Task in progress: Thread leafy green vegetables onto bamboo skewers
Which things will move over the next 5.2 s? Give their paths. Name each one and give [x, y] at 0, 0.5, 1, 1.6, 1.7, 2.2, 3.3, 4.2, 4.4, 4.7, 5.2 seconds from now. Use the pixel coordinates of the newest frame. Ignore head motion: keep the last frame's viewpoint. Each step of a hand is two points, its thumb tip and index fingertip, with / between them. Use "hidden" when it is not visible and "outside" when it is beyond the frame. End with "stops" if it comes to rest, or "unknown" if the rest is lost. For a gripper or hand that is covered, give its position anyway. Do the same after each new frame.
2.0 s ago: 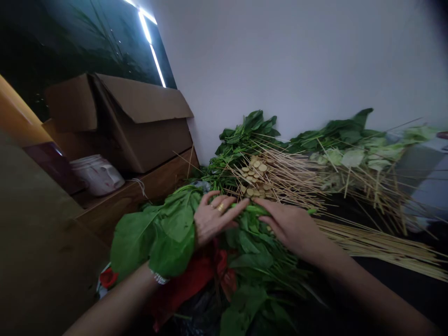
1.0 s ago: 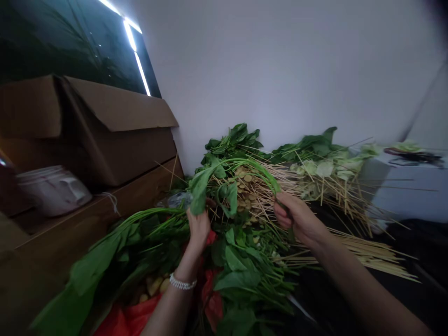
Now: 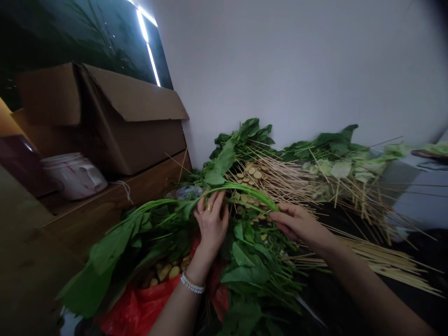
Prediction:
leafy green stalk: [238, 187] [243, 176] [246, 177] [236, 197] [235, 195] [242, 179] [241, 180] [220, 202] [223, 201] [235, 193] [243, 200]
left hand: [226, 205]/[225, 190] [225, 207]/[222, 193] [236, 216]/[240, 200] [249, 224]/[254, 229] [240, 219]/[246, 226] [221, 201]/[224, 198] [226, 209]/[227, 208] [241, 221]/[244, 229] [241, 220]/[244, 227] [227, 210]/[232, 215] [226, 205]/[228, 199]
right hand: [268, 214]/[275, 222] [276, 205]/[281, 215] [268, 209]/[276, 217] [256, 225]/[263, 230] [258, 222]/[265, 229] [268, 211]/[272, 219] [268, 205]/[272, 216] [252, 223]/[255, 234] [252, 223]/[254, 233] [266, 210]/[263, 217] [274, 208]/[265, 204]

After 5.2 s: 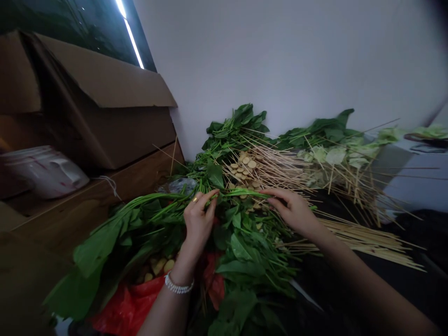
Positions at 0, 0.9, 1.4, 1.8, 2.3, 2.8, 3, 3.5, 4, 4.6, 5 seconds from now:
leafy green stalk: [237, 192] [235, 197] [251, 212] [248, 219] [241, 177] [253, 172] [253, 172] [250, 180] [245, 187] [241, 192] [244, 206]
left hand: [218, 198]/[221, 192] [196, 195]/[203, 196] [243, 217]/[251, 210] [241, 216]/[246, 213] [210, 204]/[217, 205] [181, 193]/[184, 195] [205, 193]/[206, 193] [220, 199]/[222, 196] [220, 201]/[223, 198] [194, 193]/[201, 196] [235, 209]/[237, 202]
right hand: [268, 198]/[259, 194] [262, 205]/[258, 208] [254, 216]/[252, 215] [251, 219]/[251, 222] [271, 192]/[269, 194] [286, 180]/[283, 191] [285, 180]/[285, 192] [280, 185]/[284, 198] [273, 193]/[271, 201] [268, 197]/[267, 204] [257, 209]/[255, 213]

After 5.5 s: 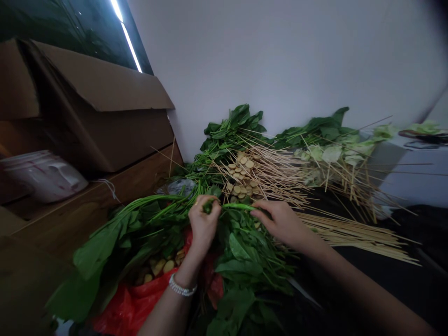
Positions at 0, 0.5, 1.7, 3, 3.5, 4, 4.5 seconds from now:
leafy green stalk: [237, 206] [244, 170] [246, 177] [236, 198] [237, 201] [253, 192] [250, 195]
left hand: [213, 202]/[217, 203] [205, 195]/[207, 197] [195, 195]/[196, 199] [223, 203]/[222, 203] [213, 202]/[215, 205] [211, 196]/[209, 195] [225, 207]/[229, 206]
right hand: [253, 209]/[250, 212] [272, 186]/[272, 192] [269, 189]/[269, 193] [253, 212]/[252, 219] [257, 209]/[250, 208] [278, 191]/[270, 189] [274, 194]/[265, 193]

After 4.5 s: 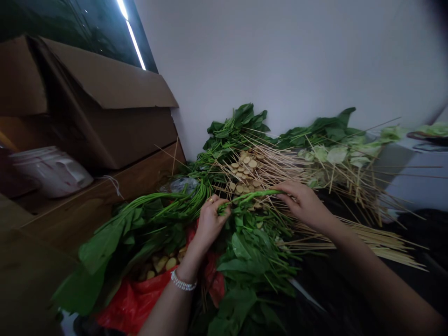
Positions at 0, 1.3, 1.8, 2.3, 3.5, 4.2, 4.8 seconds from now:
leafy green stalk: [253, 194] [253, 206] [251, 215] [273, 215] [256, 202] hidden hidden
left hand: [228, 206]/[232, 205] [239, 215]/[247, 204] [243, 218]/[250, 211] [241, 220]/[240, 221] [247, 216]/[246, 198] [11, 229]/[87, 219] [174, 194]/[175, 195]
right hand: [278, 194]/[269, 192] [266, 209]/[253, 202] [256, 218]/[256, 219] [254, 221]/[252, 223] [276, 190]/[270, 190] [269, 199]/[261, 190] [267, 202]/[259, 194]

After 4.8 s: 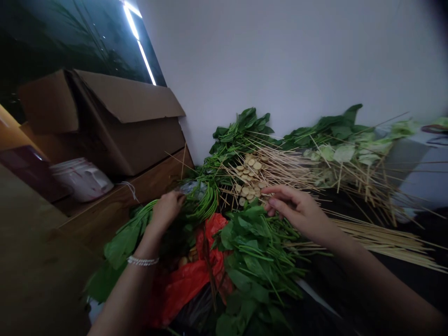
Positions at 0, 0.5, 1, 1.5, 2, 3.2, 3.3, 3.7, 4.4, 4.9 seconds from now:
long green stalk with few leaves: hidden [248, 173] [281, 216] [263, 199] [261, 198] [252, 207] [252, 207] [256, 201] [277, 185] [278, 199]
left hand: [184, 196]/[185, 198] [234, 182]/[240, 175] [260, 219]/[262, 208] [251, 213]/[250, 196] [246, 210]/[253, 200] [254, 214]/[256, 207] [251, 214]/[254, 216] [234, 205]/[238, 216] [259, 222]/[259, 217] [253, 218]/[258, 213]
right hand: [269, 201]/[262, 194] [280, 187]/[268, 183] [288, 179]/[287, 188] [284, 199]/[288, 209] [273, 192]/[269, 188] [256, 211]/[250, 205] [256, 212]/[250, 205] [262, 203]/[257, 201] [269, 195]/[269, 190] [259, 211]/[258, 209]

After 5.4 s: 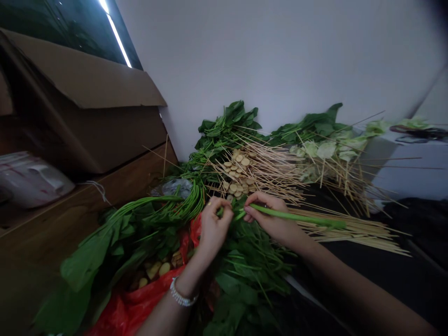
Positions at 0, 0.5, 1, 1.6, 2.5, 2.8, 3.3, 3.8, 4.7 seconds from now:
long green stalk with few leaves: [283, 215] [299, 185] [287, 191] [289, 189] [293, 193] [284, 195] hidden hidden hidden
left hand: [222, 206]/[226, 209] [241, 222]/[240, 219] [249, 239]/[248, 240] [237, 218]/[242, 206] [206, 196]/[213, 194] [229, 206]/[232, 194] unknown
right hand: [247, 208]/[248, 207] [274, 178]/[281, 180] [264, 186]/[268, 188] [265, 185]/[271, 187] [263, 186]/[262, 187] [257, 193]/[255, 195] [247, 223]/[240, 215] [275, 203]/[271, 203] [315, 173]/[306, 176]

